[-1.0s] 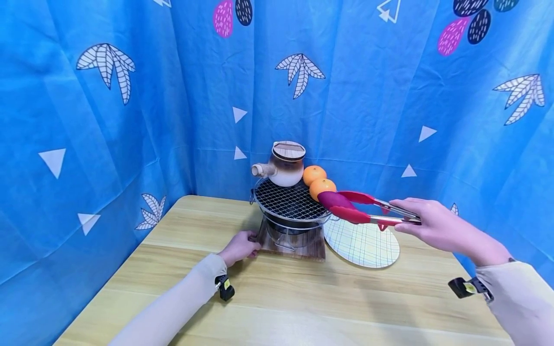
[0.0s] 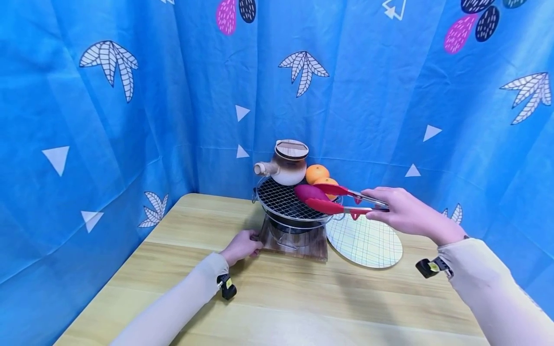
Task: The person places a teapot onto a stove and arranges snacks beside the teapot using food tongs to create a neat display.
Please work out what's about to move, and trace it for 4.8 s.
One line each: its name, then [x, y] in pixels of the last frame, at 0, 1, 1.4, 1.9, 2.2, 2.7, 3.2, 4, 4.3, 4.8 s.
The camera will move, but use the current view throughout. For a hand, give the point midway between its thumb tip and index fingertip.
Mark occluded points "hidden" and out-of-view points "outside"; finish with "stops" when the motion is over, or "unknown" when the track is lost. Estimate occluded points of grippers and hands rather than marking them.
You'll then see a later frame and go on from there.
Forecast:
purple sweet potato: [310, 194] [292, 190] stops
red-tipped metal food tongs: [345, 202] [325, 194] [318, 191] [314, 191] [313, 190] [314, 191] [314, 190] [323, 188] [333, 186] [355, 189]
right hand: [361, 207] [337, 196] [329, 194] [326, 194] [324, 193] [325, 193] [325, 192] [336, 192] [347, 191] [370, 196]

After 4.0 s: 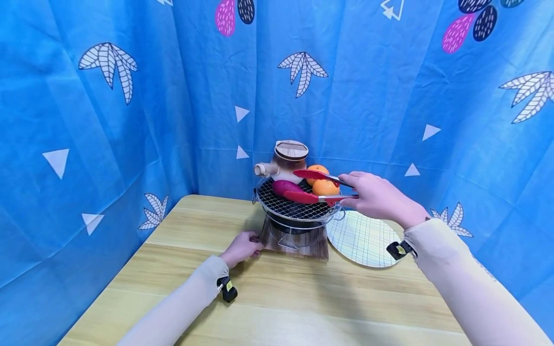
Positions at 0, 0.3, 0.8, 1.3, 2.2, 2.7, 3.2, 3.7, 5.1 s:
red-tipped metal food tongs: [324, 188] [333, 186] [356, 189] [370, 194] [386, 210] [390, 216] [392, 223] [395, 229] [403, 243]
right hand: [336, 192] [348, 191] [371, 195] [386, 202] [400, 217] [404, 226] [406, 232] [407, 237] [416, 252]

